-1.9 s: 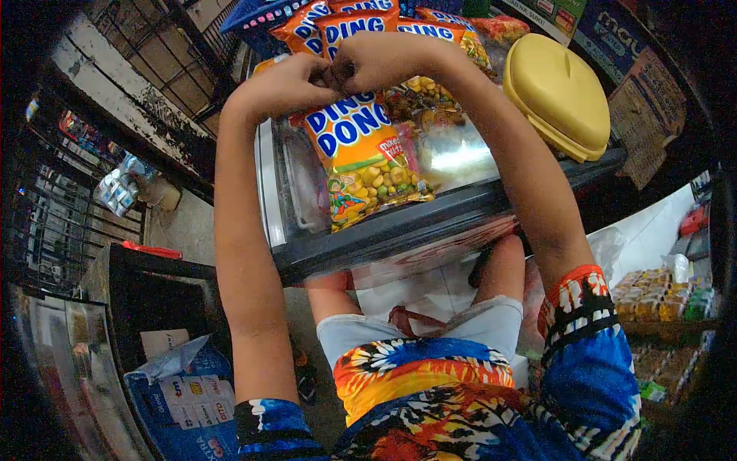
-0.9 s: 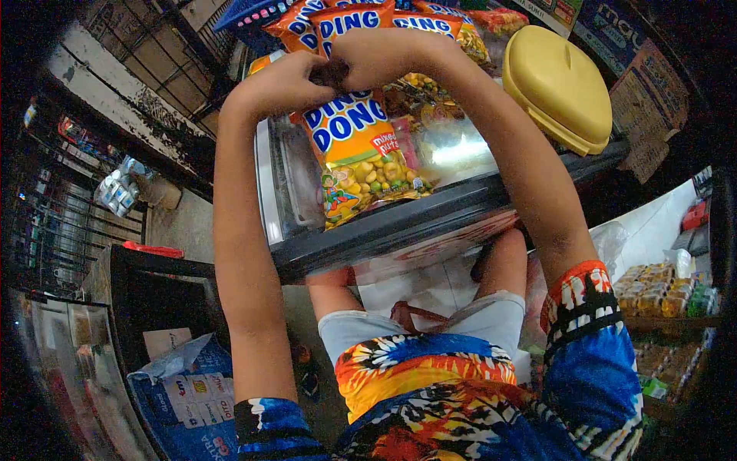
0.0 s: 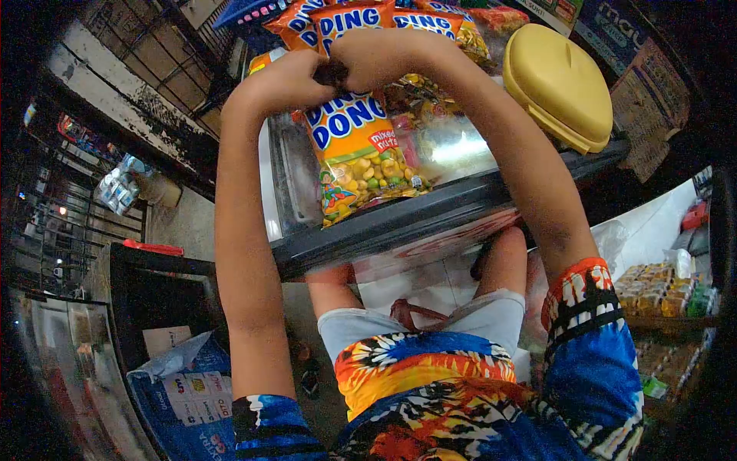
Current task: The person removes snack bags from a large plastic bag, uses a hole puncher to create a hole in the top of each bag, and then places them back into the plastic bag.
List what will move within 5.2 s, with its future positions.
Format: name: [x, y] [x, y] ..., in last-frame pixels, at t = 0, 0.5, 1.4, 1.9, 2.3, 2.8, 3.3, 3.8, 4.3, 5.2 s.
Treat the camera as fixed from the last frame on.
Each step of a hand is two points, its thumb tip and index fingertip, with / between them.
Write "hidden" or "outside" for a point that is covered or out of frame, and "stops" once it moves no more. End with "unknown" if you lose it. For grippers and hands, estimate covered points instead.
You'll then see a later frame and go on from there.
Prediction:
orange Ding Dong snack bag: [355, 143] [357, 141] [354, 135] [353, 136] [354, 135] [347, 124] [348, 123] [346, 107] [317, 81] [309, 100]
metal hole puncher: hidden hidden hidden hidden hidden hidden hidden hidden [412, 15] outside
left hand: [332, 92]/[333, 81] [328, 95]/[331, 82] [313, 77]/[319, 71] [331, 83]/[318, 87] [322, 72]/[321, 73] [324, 58]/[322, 64] [311, 51]/[318, 60] [315, 47]/[314, 50] [281, 33]/[272, 32] [331, 86]/[308, 31]
right hand: [352, 83]/[353, 76] [348, 79]/[349, 72] [348, 58]/[347, 60] [336, 65]/[338, 61] [353, 55]/[354, 58] [345, 52]/[359, 53] [350, 51]/[362, 54] outside outside outside

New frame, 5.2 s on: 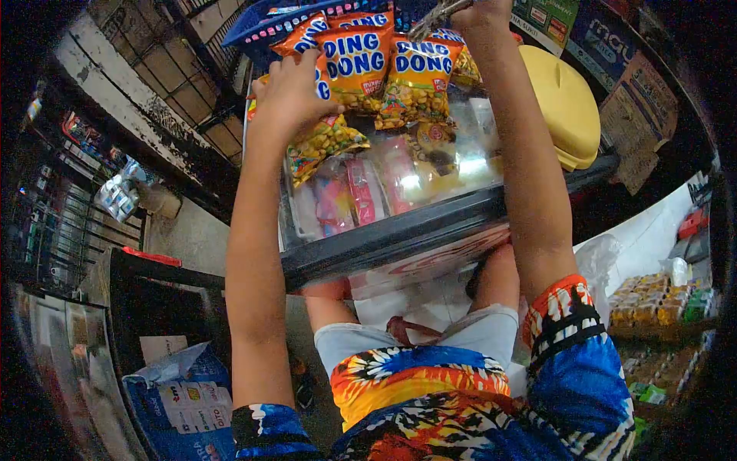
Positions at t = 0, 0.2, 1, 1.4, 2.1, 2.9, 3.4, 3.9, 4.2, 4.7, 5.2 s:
orange Ding Dong snack bag: [313, 121] [273, 110] [208, 99] [225, 80] [296, 95] [290, 94] stops
metal hole puncher: [439, 17] [434, 21] [376, 73] [395, 64] hidden hidden hidden hidden hidden hidden hidden
left hand: [334, 109]/[314, 55] [294, 92]/[268, 50] [205, 66]/[200, 48] [229, 52]/[236, 27] [335, 61]/[314, 25] [332, 89]/[336, 43] [332, 88]/[335, 45] stops
right hand: outside outside [307, 98]/[302, 88] [315, 76]/[312, 65] [383, 52]/[388, 42] [342, 66]/[337, 37] [348, 72]/[337, 37] stops

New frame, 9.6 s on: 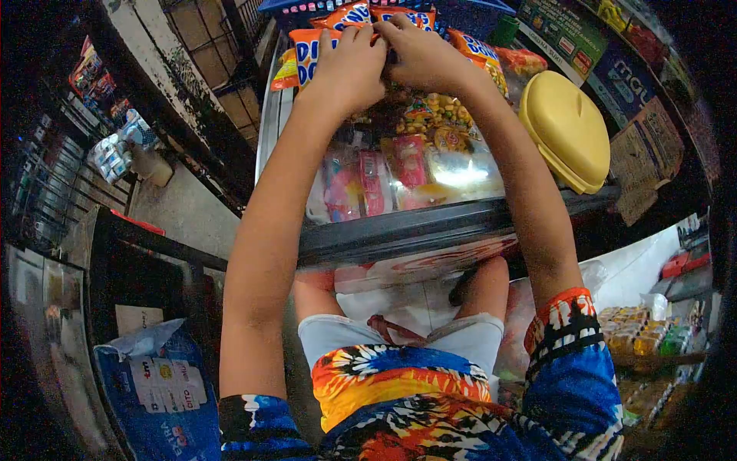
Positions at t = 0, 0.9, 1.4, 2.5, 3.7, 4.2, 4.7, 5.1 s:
metal hole puncher: hidden hidden hidden hidden hidden [566, 349] [588, 335] [590, 322]
large translucent plastic bag: [590, 280] [590, 280] [590, 280] [590, 280] [590, 280] [590, 280] [573, 328] [563, 323]
left hand: [369, 78]/[376, 35] [367, 80]/[380, 34] [368, 80]/[380, 35] [394, 69]/[407, 40] [566, 279]/[589, 275] [540, 363]/[538, 356] [572, 329]/[585, 329] [564, 313]/[566, 310]
right hand: [392, 63]/[378, 25] [393, 64]/[381, 28] [387, 66]/[384, 26] [393, 65]/[385, 34] [402, 41]/[395, 18] [586, 341]/[584, 323] [588, 331]/[595, 324] [583, 324]/[589, 321]

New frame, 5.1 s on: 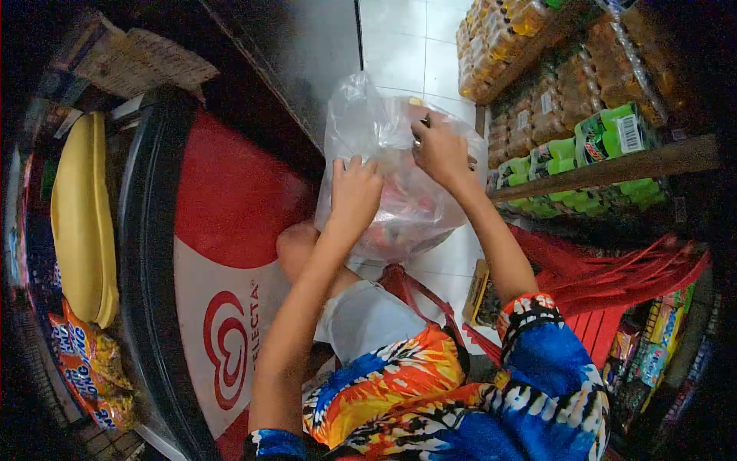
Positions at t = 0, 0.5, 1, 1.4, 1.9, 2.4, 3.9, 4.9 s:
metal hole puncher: [421, 133] [460, 140] [435, 161] [393, 200] [404, 165] [402, 200] outside hidden
large translucent plastic bag: [398, 179] [411, 167] [411, 181] [404, 195] [402, 192] [399, 194] outside outside
orange Ding Dong snack bag: hidden hidden hidden hidden hidden hidden outside [121, 446]
left hand: [377, 185]/[374, 177] [377, 166]/[370, 150] [396, 245]/[383, 226] [402, 234]/[392, 226] [363, 219]/[362, 204] [401, 168]/[403, 160] outside [102, 445]/[100, 440]
right hand: [418, 146]/[420, 133] [456, 142]/[462, 136] [434, 162]/[433, 155] [390, 207]/[394, 197] [406, 178]/[411, 174] [394, 210]/[401, 202] outside/[140, 441] unknown

